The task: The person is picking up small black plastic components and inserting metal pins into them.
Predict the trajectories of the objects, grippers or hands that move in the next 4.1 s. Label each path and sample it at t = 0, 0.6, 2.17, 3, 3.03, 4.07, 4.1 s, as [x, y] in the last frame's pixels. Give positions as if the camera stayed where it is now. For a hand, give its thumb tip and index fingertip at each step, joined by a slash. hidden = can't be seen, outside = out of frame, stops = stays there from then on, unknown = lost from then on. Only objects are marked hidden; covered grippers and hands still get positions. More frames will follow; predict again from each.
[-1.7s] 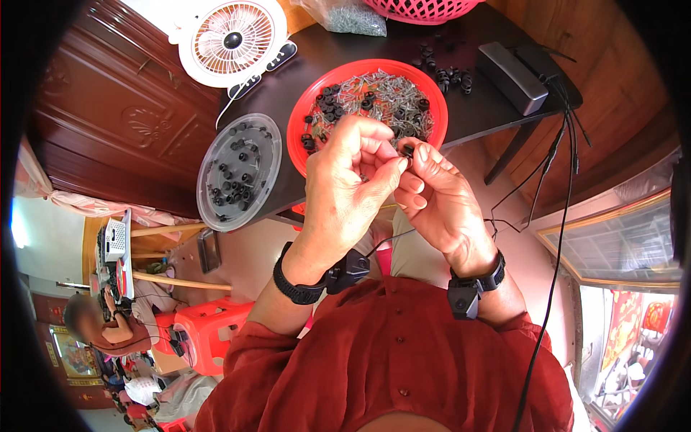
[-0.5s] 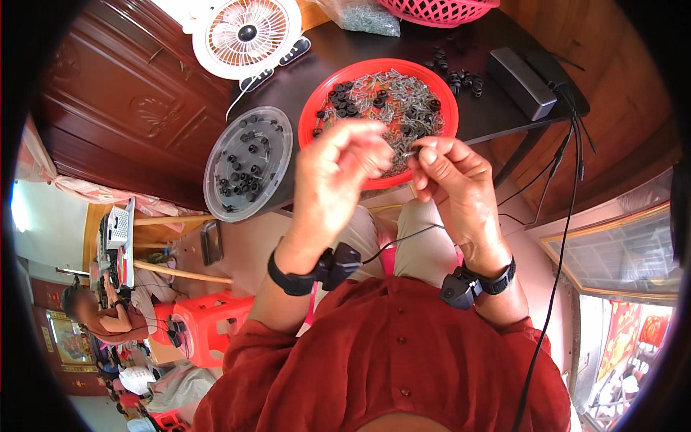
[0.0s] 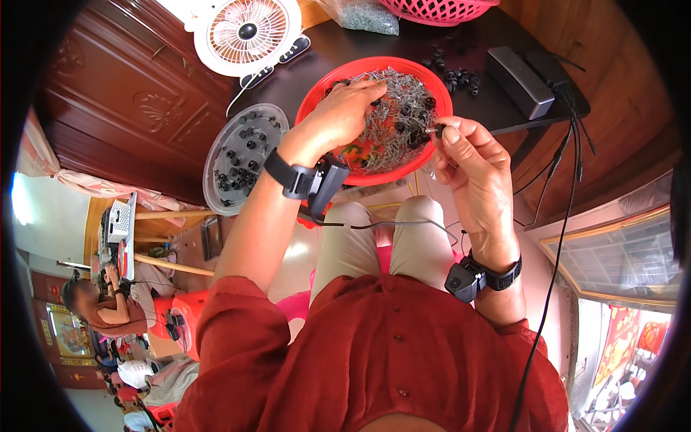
small black plastic cap: [439, 131] hidden [392, 155] stops
left hand: [364, 108]/[381, 88] [364, 126]/[366, 116] [359, 143]/[363, 139] [367, 153]/[369, 149] [368, 154]/[370, 149] [379, 159]/[381, 135] [380, 160]/[381, 136]

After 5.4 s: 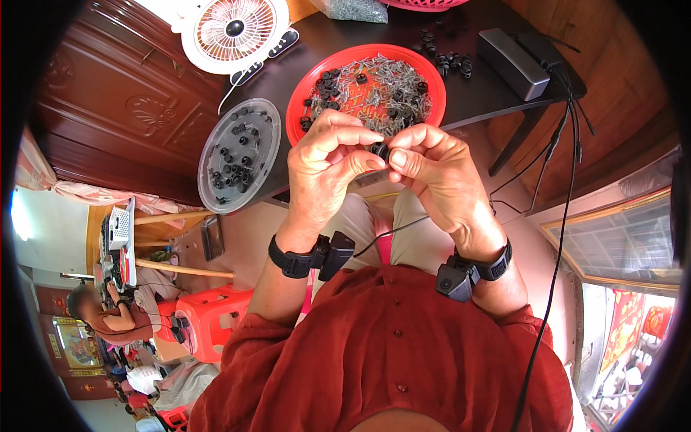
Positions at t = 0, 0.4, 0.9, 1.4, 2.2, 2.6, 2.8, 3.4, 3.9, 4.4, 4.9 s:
small black plastic cap: [385, 153] [385, 159] [383, 171] hidden hidden hidden hidden hidden hidden hidden hidden
black plastic socket: [378, 150] [379, 156] [377, 169] hidden hidden hidden hidden hidden hidden hidden hidden
left hand: [381, 159]/[375, 136] [385, 166]/[380, 143] [380, 175]/[372, 157] [373, 219]/[371, 214] [325, 148]/[322, 138] [337, 149]/[330, 147] [340, 154]/[331, 152] [346, 149]/[333, 142] [342, 137]/[332, 133] [322, 122]/[336, 118] [335, 133]/[336, 119]
right hand: [397, 151]/[394, 144] [393, 156]/[394, 151] [388, 169]/[391, 162] [389, 220]/[386, 218] [371, 139]/[362, 130] [375, 130]/[369, 123] [381, 130]/[379, 125] [390, 137]/[390, 129] [369, 117]/[370, 112] [357, 126]/[356, 117] [354, 137]/[359, 122]

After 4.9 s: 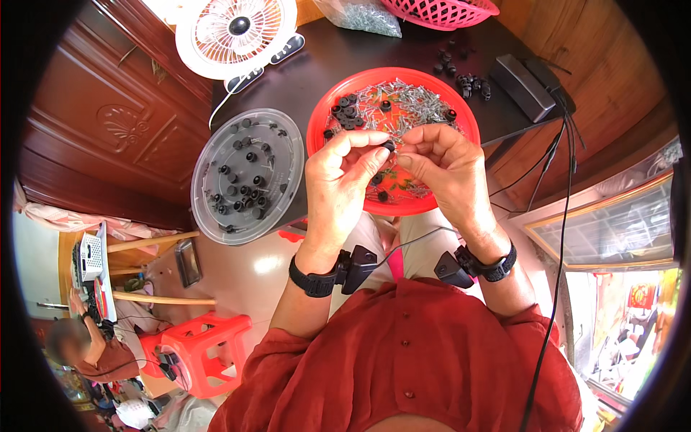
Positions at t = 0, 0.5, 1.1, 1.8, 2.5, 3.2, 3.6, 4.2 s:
small black plastic cap: [388, 147] [393, 161] [403, 169] [409, 169] [433, 172] [443, 165] [438, 160] [425, 191]
thin metal pin: [398, 152] [399, 161] [394, 165] hidden hidden hidden hidden [418, 190]
black plastic socket: [385, 106] [385, 106] [385, 106] [385, 106] [389, 123] [392, 144] [403, 154] [403, 184]
left hand: [382, 152]/[382, 138] [385, 163]/[390, 152] [384, 163]/[382, 156] [401, 165]/[404, 155] [376, 120]/[387, 99] [394, 157]/[400, 136] [409, 166]/[410, 142] [398, 197]/[409, 170]
right hand: [405, 157]/[407, 141] [404, 164]/[412, 151] [415, 167]/[413, 160] [416, 170]/[411, 159] [437, 177]/[436, 165] [445, 174]/[445, 160] [443, 168]/[442, 152] [431, 199]/[434, 185]

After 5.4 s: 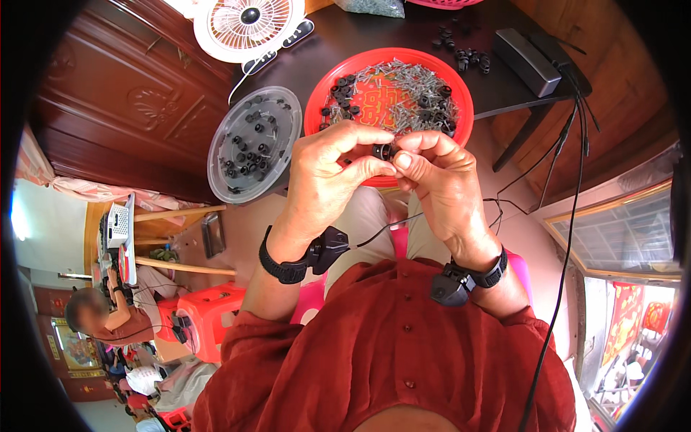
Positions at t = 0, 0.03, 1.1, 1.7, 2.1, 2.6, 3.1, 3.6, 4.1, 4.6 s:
small black plastic cap: [393, 152] [393, 151] [388, 165] [390, 178] [382, 181] [385, 189] [388, 196] [385, 187] [390, 186] [383, 191]
black plastic socket: [382, 151] [383, 150] [378, 163] [380, 177] [368, 181] [374, 189] [376, 197] [370, 189] stops
left hand: [387, 165]/[387, 142] [388, 166]/[387, 142] [389, 175]/[389, 150] [395, 197]/[388, 165] [384, 198]/[380, 169] [382, 194]/[380, 172] [389, 203]/[388, 182] [378, 199]/[376, 171] [373, 198]/[371, 170] [377, 203]/[373, 173]
right hand: [402, 158]/[401, 145] [401, 157]/[400, 143] [395, 163]/[396, 146] [392, 179]/[405, 165] [391, 185]/[392, 166] [394, 190]/[387, 162] [396, 201]/[392, 174] [390, 201]/[390, 183] stops

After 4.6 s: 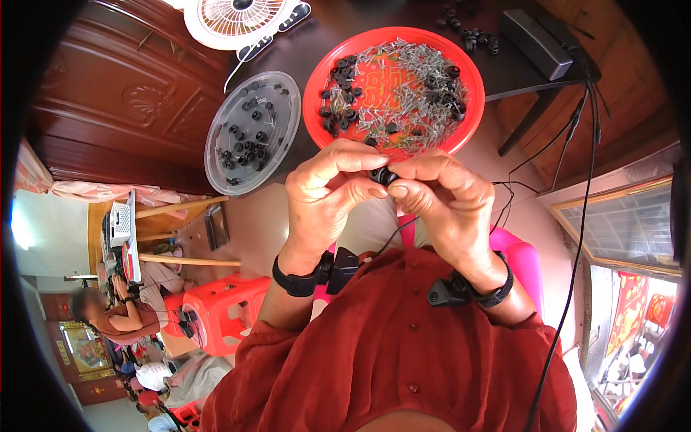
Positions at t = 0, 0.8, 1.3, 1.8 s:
small black plastic cap: [391, 178] [385, 179] [385, 189] [375, 214]
black plastic socket: [380, 175] [377, 176] [378, 185] [369, 213]
left hand: [384, 190]/[379, 158] [381, 185]/[363, 129] [384, 195]/[367, 137] [375, 227]/[365, 184]
right hand: [395, 187]/[396, 171] [398, 180]/[398, 171] [394, 188]/[398, 177] [380, 213]/[380, 194]

